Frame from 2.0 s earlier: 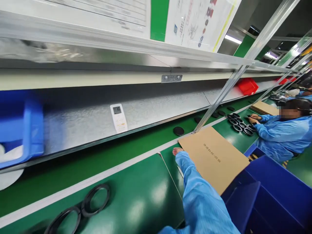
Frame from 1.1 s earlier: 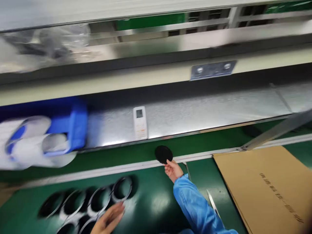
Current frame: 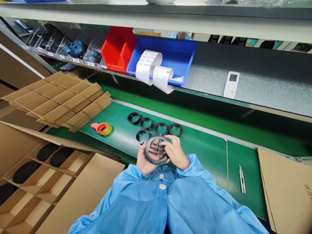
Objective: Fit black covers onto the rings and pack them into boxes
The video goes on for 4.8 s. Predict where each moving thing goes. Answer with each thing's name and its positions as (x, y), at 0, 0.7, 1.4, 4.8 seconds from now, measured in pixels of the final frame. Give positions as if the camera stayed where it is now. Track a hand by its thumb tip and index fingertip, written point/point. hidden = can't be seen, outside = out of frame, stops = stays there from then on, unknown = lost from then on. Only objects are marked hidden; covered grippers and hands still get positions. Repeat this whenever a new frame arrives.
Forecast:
black round vent cover: (157, 150) (152, 148) (173, 129) hidden
left hand: (148, 142)/(160, 141) (147, 142)/(154, 142) (136, 156)/(139, 155) (146, 154)/(151, 152)
right hand: (166, 147)/(160, 145) (152, 164)/(153, 149) (169, 138)/(175, 124) (158, 168)/(160, 168)

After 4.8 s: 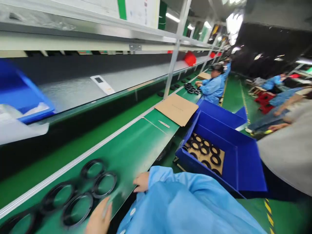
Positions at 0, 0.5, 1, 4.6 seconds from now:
left hand: (111, 203)/(114, 194) (117, 184)/(112, 178) unknown

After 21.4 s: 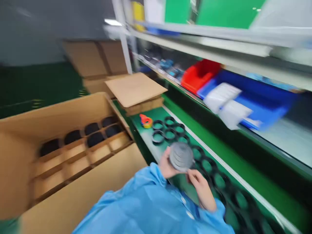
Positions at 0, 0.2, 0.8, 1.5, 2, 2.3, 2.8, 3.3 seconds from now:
black round vent cover: hidden (190, 166) (204, 182) (209, 184) (209, 187) (208, 187) (206, 181) (213, 194)
right hand: (189, 174)/(187, 175) (209, 177)/(206, 169) (214, 185)/(206, 176) (229, 192)/(213, 180) (227, 193)/(211, 181) (226, 193)/(211, 181) (210, 191)/(206, 175) (203, 209)/(217, 179)

